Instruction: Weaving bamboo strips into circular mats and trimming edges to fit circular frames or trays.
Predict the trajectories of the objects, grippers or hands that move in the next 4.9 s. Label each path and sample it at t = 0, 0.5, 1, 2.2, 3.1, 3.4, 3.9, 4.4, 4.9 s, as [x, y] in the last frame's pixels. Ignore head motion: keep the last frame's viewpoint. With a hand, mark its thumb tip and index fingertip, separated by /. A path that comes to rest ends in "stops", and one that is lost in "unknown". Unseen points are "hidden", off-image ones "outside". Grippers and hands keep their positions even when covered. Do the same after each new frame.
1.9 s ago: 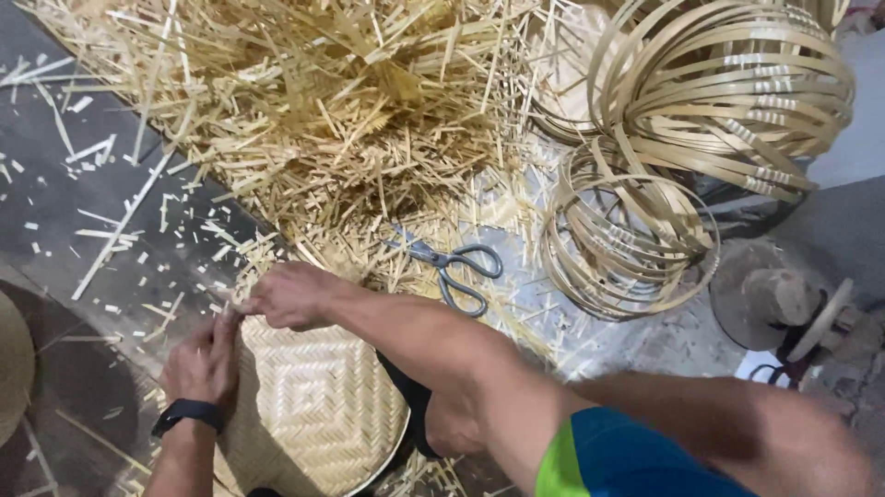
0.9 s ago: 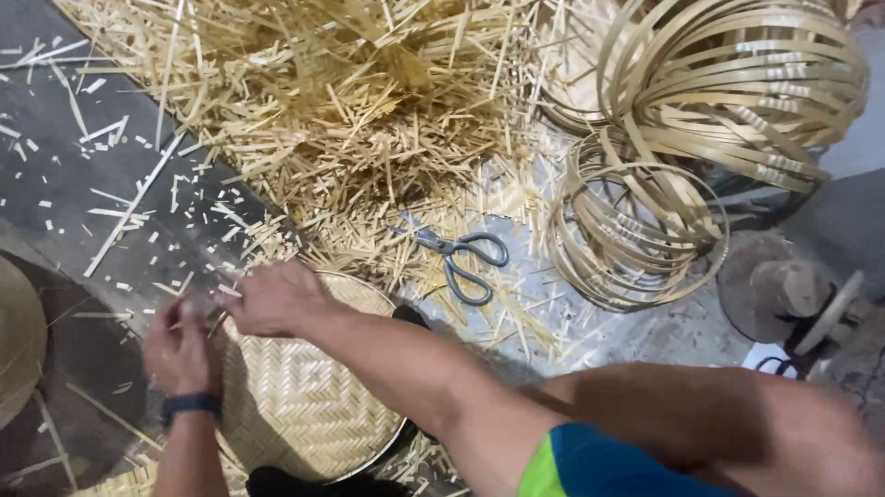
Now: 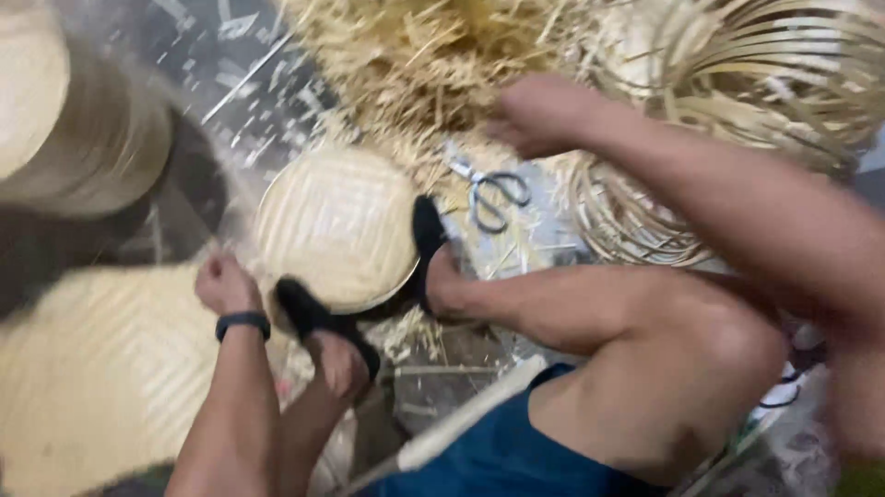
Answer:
round woven bamboo tray: [339, 228] [353, 240] [309, 197] [355, 242] [379, 231] [376, 232] [377, 232] [377, 239] [371, 231]
round wooden mold: hidden hidden hidden [359, 240] [380, 227] [379, 228] [380, 228] [377, 237] [370, 229]
large gray scissors: [480, 185] [480, 185] [480, 185] [494, 216] [447, 177] [453, 175] [439, 175] [449, 178] [458, 171]
left hand: [226, 255]/[233, 259] [246, 262]/[273, 266] [200, 240]/[200, 229] [375, 191]/[302, 206] [434, 230]/[383, 190] [430, 245]/[391, 192] [423, 263]/[402, 200] [435, 216]/[375, 210] [434, 247]/[387, 210]
right hand: [489, 135]/[523, 134] [418, 181]/[424, 195] [438, 124]/[421, 135] [500, 239]/[506, 229] [467, 196]/[478, 178] [459, 194]/[478, 169] [454, 189]/[470, 172] [468, 189]/[484, 181] [476, 188]/[485, 166]

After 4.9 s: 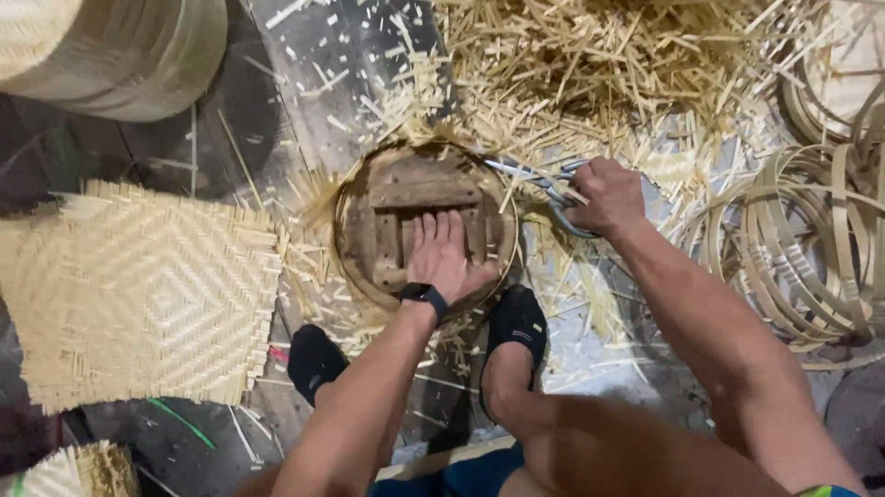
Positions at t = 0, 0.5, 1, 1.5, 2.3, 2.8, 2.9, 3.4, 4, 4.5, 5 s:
round woven bamboo tray: [426, 225] [428, 229] [431, 231] [423, 220] [426, 225] [423, 228] [423, 230] [421, 227] [421, 229] [418, 234] [415, 239]
large gray scissors: [545, 182] [547, 179] [513, 165] [514, 164] [518, 165] [505, 166] [513, 173] [525, 174] [524, 166] [514, 161] [562, 141]
left hand: [491, 268]/[449, 209] [478, 293]/[459, 222] [451, 293]/[468, 237] [487, 234]/[426, 180] [472, 278]/[461, 198] [488, 220]/[420, 199] [490, 229]/[423, 202] [481, 264]/[437, 206] [451, 293]/[450, 223] [421, 297]/[450, 241] [441, 269]/[446, 248]
right hand: [560, 207]/[579, 183] [553, 193]/[574, 172] [525, 182]/[548, 153] [531, 188]/[561, 161] [524, 183]/[558, 157] [529, 192]/[556, 157] [539, 205]/[555, 173] [546, 190]/[565, 172] [540, 189]/[563, 170] [531, 187]/[551, 156] [565, 174]/[596, 155]

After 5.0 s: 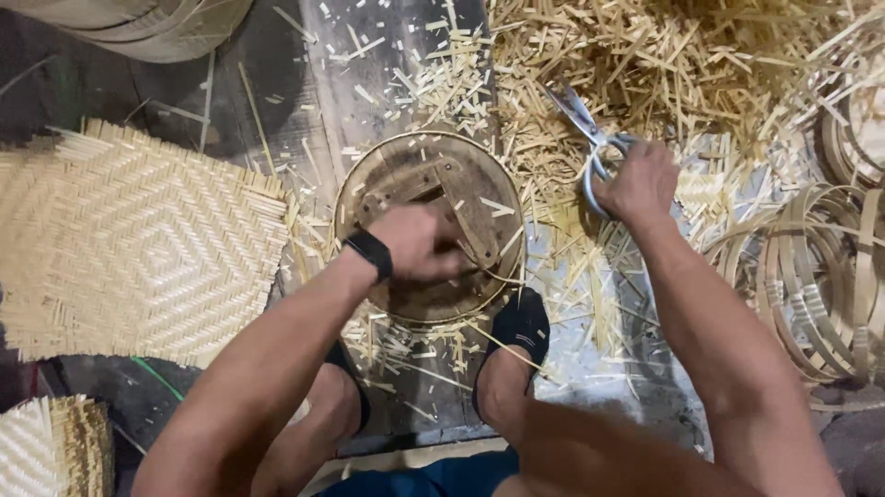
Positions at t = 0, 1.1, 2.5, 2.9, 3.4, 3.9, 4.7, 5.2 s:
round woven bamboo tray: [430, 228] [442, 218] [453, 189] [459, 173] [345, 119] [416, 175] outside outside
round wooden mold: [430, 228] [438, 218] [453, 185] [475, 188] [513, 227] [479, 213] [425, 189] [425, 189]
left hand: [455, 263]/[461, 241] [373, 161]/[362, 153] [423, 270]/[416, 273] [420, 261]/[391, 215] [169, 84]/[204, 154] [361, 135]/[327, 110] outside outside
right hand: [592, 175]/[627, 159] [527, 260]/[533, 262] [531, 231]/[550, 218] [524, 170]/[471, 145] [556, 225]/[510, 207] [505, 298]/[505, 299] [580, 259]/[579, 259] [543, 276]/[540, 273]

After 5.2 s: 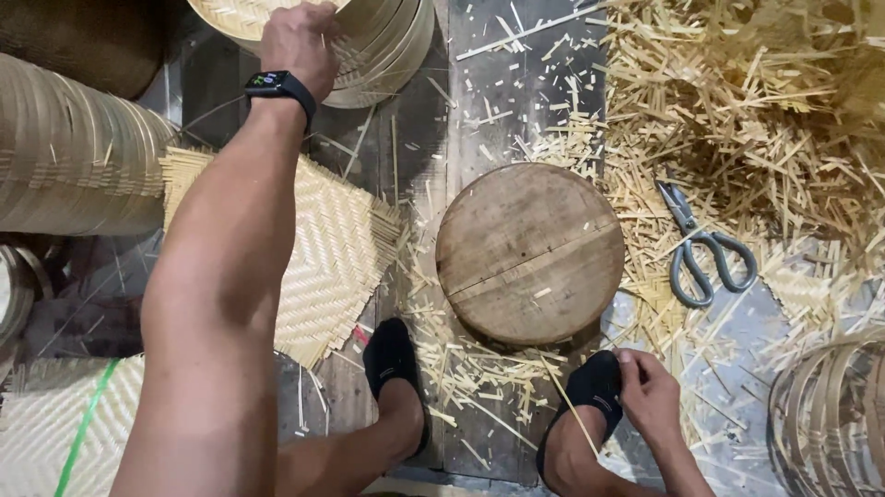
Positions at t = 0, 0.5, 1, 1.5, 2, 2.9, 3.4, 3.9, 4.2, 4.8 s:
square woven bamboo mat: [315, 258] [315, 258] [315, 258] [257, 257] [237, 467] [543, 261] [583, 285] [543, 258] [561, 268] [580, 286]
left hand: [320, 32]/[333, 23] [311, 36]/[321, 21] [330, 24]/[329, 18] [351, 310]/[315, 273] [262, 265]/[284, 230] [450, 253]/[441, 253] [559, 372]/[557, 356] [453, 261]/[432, 264] [445, 260]/[427, 259] [406, 232]/[378, 209]
right hand: [626, 356]/[621, 352] [606, 352]/[604, 349] [602, 353]/[604, 351] [577, 359]/[581, 354] [840, 328]/[844, 324] [587, 303]/[612, 257] [532, 317]/[543, 270] [543, 315]/[552, 267] outside outside

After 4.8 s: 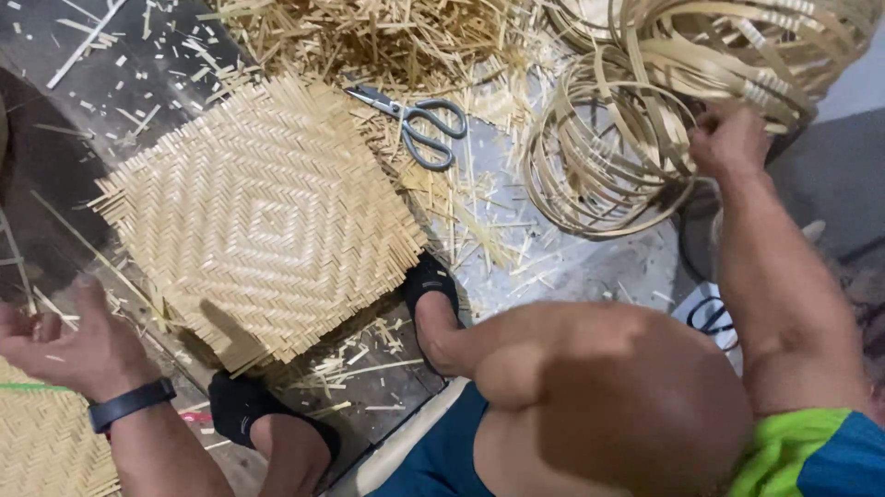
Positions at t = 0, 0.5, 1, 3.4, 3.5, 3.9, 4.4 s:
bamboo hoop: [615, 155] [606, 119] [414, 166] [338, 275] [263, 250] [205, 161] [228, 192]
left hand: [99, 304]/[29, 310] [233, 236]/[189, 220] [157, 196]/[164, 145] unknown
right hand: [684, 137]/[699, 129] [670, 87]/[681, 68] unknown

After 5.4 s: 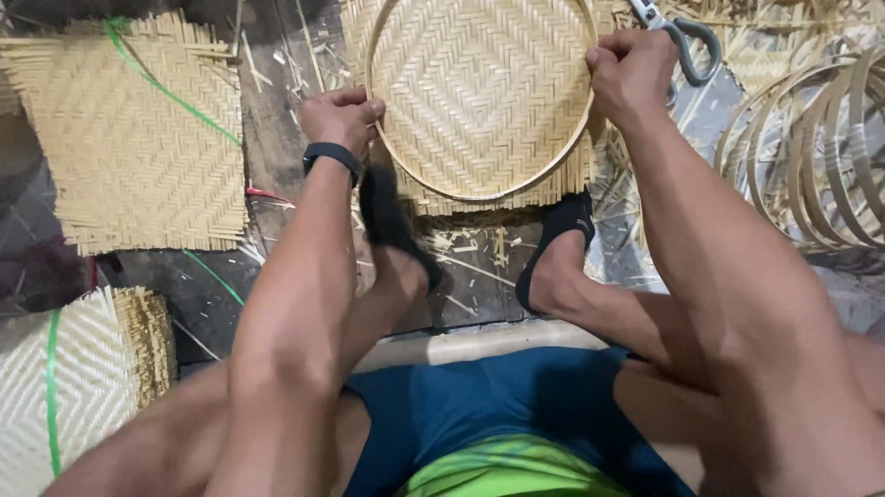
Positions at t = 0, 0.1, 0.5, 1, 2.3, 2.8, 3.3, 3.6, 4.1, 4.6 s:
square woven bamboo mat: [477, 86] [477, 86] [477, 86] [487, 73] [478, 100] [475, 94] [467, 98] [471, 44] [469, 90] [496, 87]
bamboo hoop: [481, 80] [483, 82] [481, 80] [497, 77] [483, 103] [478, 98] [470, 98] [471, 48] [469, 93] [501, 86]
left hand: [381, 106]/[372, 98] [380, 107]/[371, 98] [375, 103]/[366, 91] outside outside [349, 1]/[347, 30] [362, 23]/[384, 71] [328, 22]/[317, 38] [353, 68]/[372, 70] [360, 52]/[399, 58]
right hand: [595, 48]/[601, 42] [594, 50]/[600, 46] [596, 54]/[603, 50] [443, 204]/[444, 134] outside/[559, 32] outside/[410, 1] outside outside [596, 33]/[558, 47] [646, 49]/[610, 49]

